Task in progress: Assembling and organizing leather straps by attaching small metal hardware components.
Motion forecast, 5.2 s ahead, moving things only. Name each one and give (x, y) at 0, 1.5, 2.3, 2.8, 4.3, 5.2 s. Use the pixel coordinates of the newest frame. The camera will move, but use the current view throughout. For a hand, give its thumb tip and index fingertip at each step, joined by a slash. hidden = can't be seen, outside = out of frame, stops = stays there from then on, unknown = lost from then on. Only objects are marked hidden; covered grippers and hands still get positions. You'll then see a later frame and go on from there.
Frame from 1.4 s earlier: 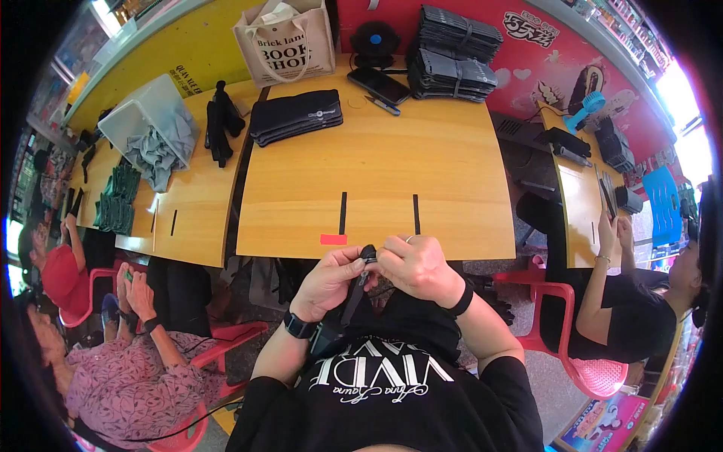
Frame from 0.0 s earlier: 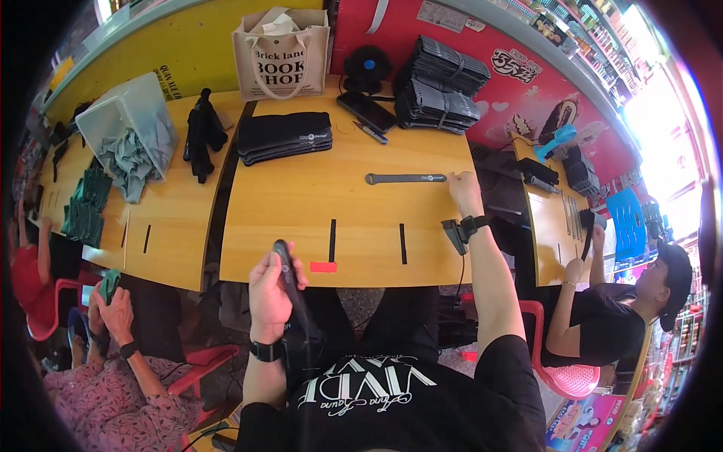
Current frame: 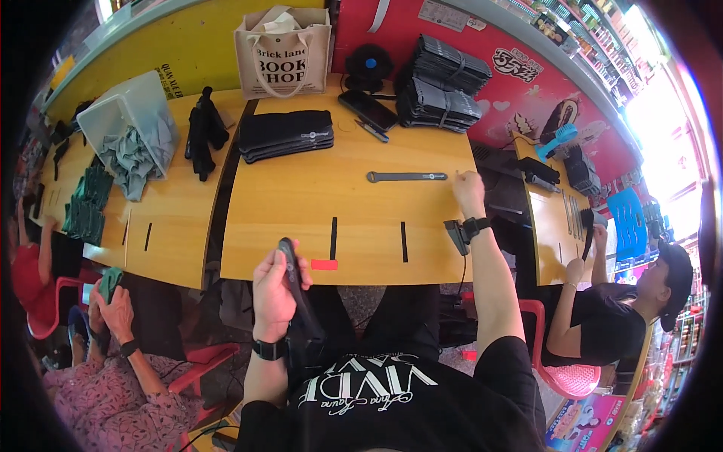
bunch of dark straps: (296, 287) (351, 304) (349, 306) (357, 278) (352, 304) (332, 314)
small metal pick tool: hidden (361, 275) (361, 276) hidden (360, 281) (344, 296)
left hand: (277, 250)/(296, 242) (343, 265)/(361, 266) (346, 269)/(361, 270) (361, 284)/(361, 285) (340, 260)/(353, 263) (334, 272)/(345, 271)
right hand: (452, 175)/(458, 185) (373, 292)/(368, 276) (376, 296)/(370, 278) (391, 291)/(386, 275) (367, 287)/(380, 293) (354, 300)/(361, 297)

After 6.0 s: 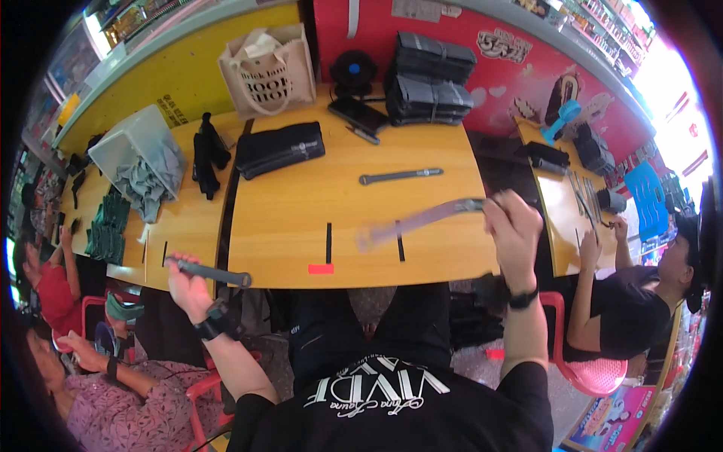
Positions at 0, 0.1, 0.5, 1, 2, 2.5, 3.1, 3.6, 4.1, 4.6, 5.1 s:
bunch of dark straps: (210, 272) (233, 265) (259, 277) (269, 286) (277, 292) (338, 300) (338, 300) (337, 304) (345, 292) (349, 275) (341, 293)
gray strap with logo: (423, 217) (430, 208) (431, 196) (422, 194) (430, 165) (439, 166) stops
left hand: (167, 256)/(175, 252) (183, 242)/(194, 235) (219, 238)/(233, 233) (231, 245)/(245, 242) (254, 255)/(270, 248) (332, 263)/(351, 263) (331, 263)/(350, 266) (334, 273)/(350, 272) (346, 296)/(335, 297) (350, 282)/(355, 268) (331, 255)/(345, 257)
right hand: (485, 203)/(491, 219) (474, 192)/(481, 206) (472, 192)/(475, 203) (432, 196)/(420, 174) (432, 174)/(427, 164) (366, 281)/(360, 274) (363, 282)/(358, 274) (362, 296)/(354, 277) (377, 295)/(371, 284) (365, 282)/(373, 283) (357, 289)/(373, 293)

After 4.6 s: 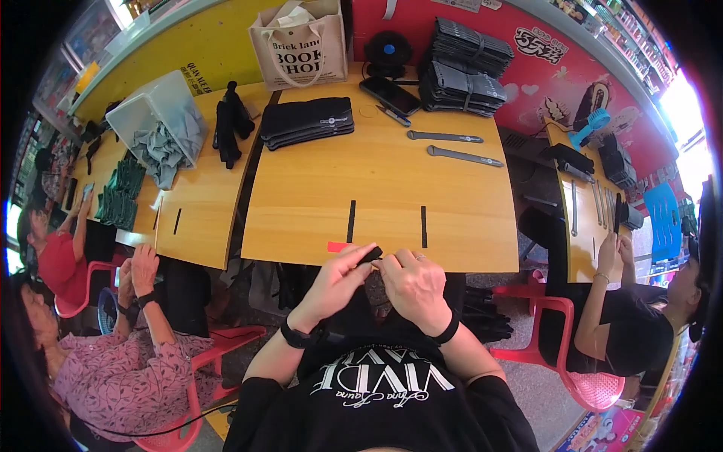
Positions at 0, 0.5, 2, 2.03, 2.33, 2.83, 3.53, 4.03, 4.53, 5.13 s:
bunch of dark straps: (368, 257) (359, 274) (220, 244) (214, 247) (257, 255) (290, 262) (339, 274) (361, 281) stops
gray strap with logo: hidden hidden (392, 281) (415, 268) (449, 186) (459, 171) stops
small metal pick tool: hidden hidden hidden hidden (490, 178) hidden hidden (378, 255) stops
left hand: (368, 264)/(375, 250) (352, 234)/(366, 237) (174, 223)/(185, 218) (169, 226)/(179, 222) (210, 216)/(225, 211) (255, 219)/(274, 217) (335, 238)/(351, 231) (357, 246)/(377, 248) stops
right hand: (384, 265)/(392, 267) (375, 271)/(391, 277) (443, 289)/(462, 290) (457, 274)/(473, 277) (481, 189)/(487, 195) (486, 182)/(489, 171) (442, 211)/(439, 196) (390, 269)/(382, 254) (388, 271)/(381, 253) (385, 277)/(381, 255)

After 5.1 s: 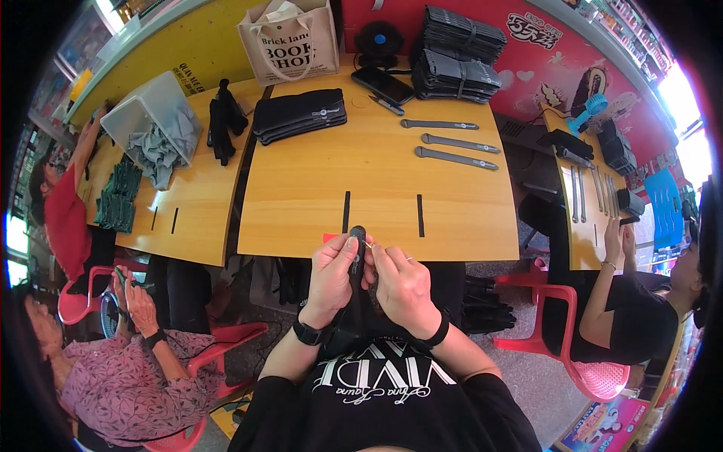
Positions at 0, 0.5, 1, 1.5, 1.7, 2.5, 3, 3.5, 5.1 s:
bunch of dark straps: (356, 275) (360, 255) (365, 252) (355, 273) (360, 260) (352, 280) (235, 247) (289, 255) (263, 189)
gray strap with logo: (456, 157) (456, 157) (456, 157) (456, 157) (456, 157) (456, 157) (456, 157) (456, 157) (480, 185)
gray strap with logo: hidden hidden hidden hidden hidden hidden (463, 287) (485, 187) (465, 161)
small metal pick tool: (369, 246) hidden hidden hidden hidden (360, 266) hidden hidden hidden
left hand: (351, 238)/(370, 241) (361, 260)/(362, 268) (357, 263)/(355, 244) (365, 248)/(374, 253) (358, 237)/(367, 234) (358, 233)/(372, 238) (185, 225)/(198, 218) (259, 211)/(279, 212) (425, 158)/(418, 166)
right hand: (381, 268)/(376, 246) (390, 267)/(383, 248) (383, 269)/(386, 262) (386, 269)/(385, 266) (375, 257)/(380, 266) (376, 258)/(376, 257) (505, 277)/(509, 281) (523, 159)/(516, 154) (511, 176)/(505, 174)

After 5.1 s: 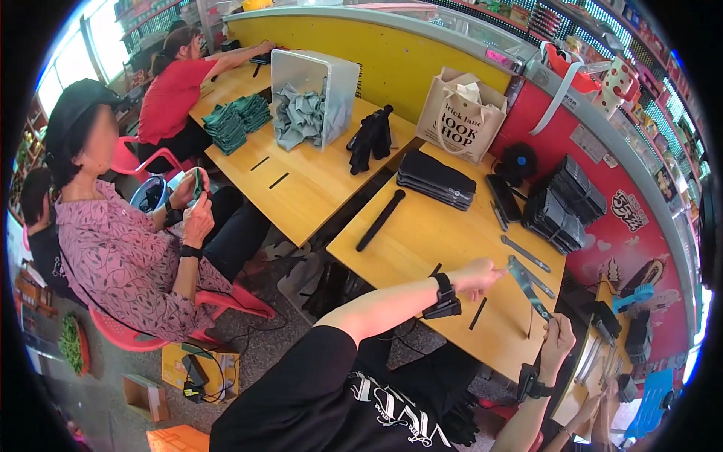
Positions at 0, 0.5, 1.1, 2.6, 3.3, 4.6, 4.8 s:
gray strap with logo: (530, 314) (524, 321) (545, 288) (428, 253) (476, 287) (516, 298) (515, 295)
gray strap with logo: (529, 290) (533, 295) (549, 278) (512, 294) (517, 283) (524, 285) (524, 285)
left hand: (503, 272)/(492, 275) (517, 267)/(524, 275) (518, 262)/(527, 253) (427, 234)/(428, 239) (471, 281)/(470, 281) (497, 275)/(493, 260) (504, 290)/(523, 261)
right hand: (554, 318)/(550, 315) (564, 324)/(560, 322) (575, 320)/(573, 314) (542, 305)/(539, 307) (543, 300)/(544, 303) (542, 325)/(550, 307) (527, 317)/(531, 295)

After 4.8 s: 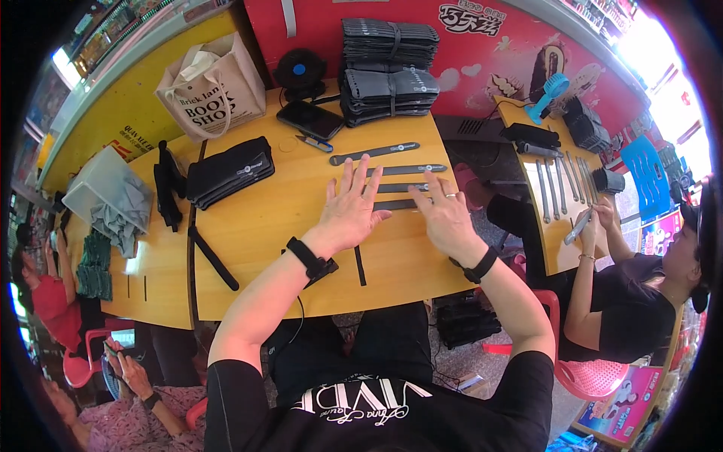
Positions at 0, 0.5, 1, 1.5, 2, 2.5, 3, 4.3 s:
bunch of dark straps: (214, 259) (214, 259) (214, 259) (214, 259) (214, 259) (230, 265) (300, 323) (298, 337)
gray strap with logo: (396, 205) (399, 198) (394, 189) stops
gray strap with logo: (396, 188) (398, 187) (395, 179) (394, 172) stops
left hand: (380, 209)/(375, 166) (382, 192)/(366, 157) (373, 176)/(367, 145) (376, 214)/(366, 183) (368, 211)/(361, 178) (230, 269)/(233, 254) (303, 329)/(300, 317) (298, 305)/(313, 297)
right hand: (433, 213)/(417, 188) (435, 192)/(421, 170) (437, 180)/(424, 158) (432, 209)/(422, 188) (430, 206)/(418, 184) (415, 277)/(412, 260) (320, 316)/(312, 294) (339, 315)/(329, 302)

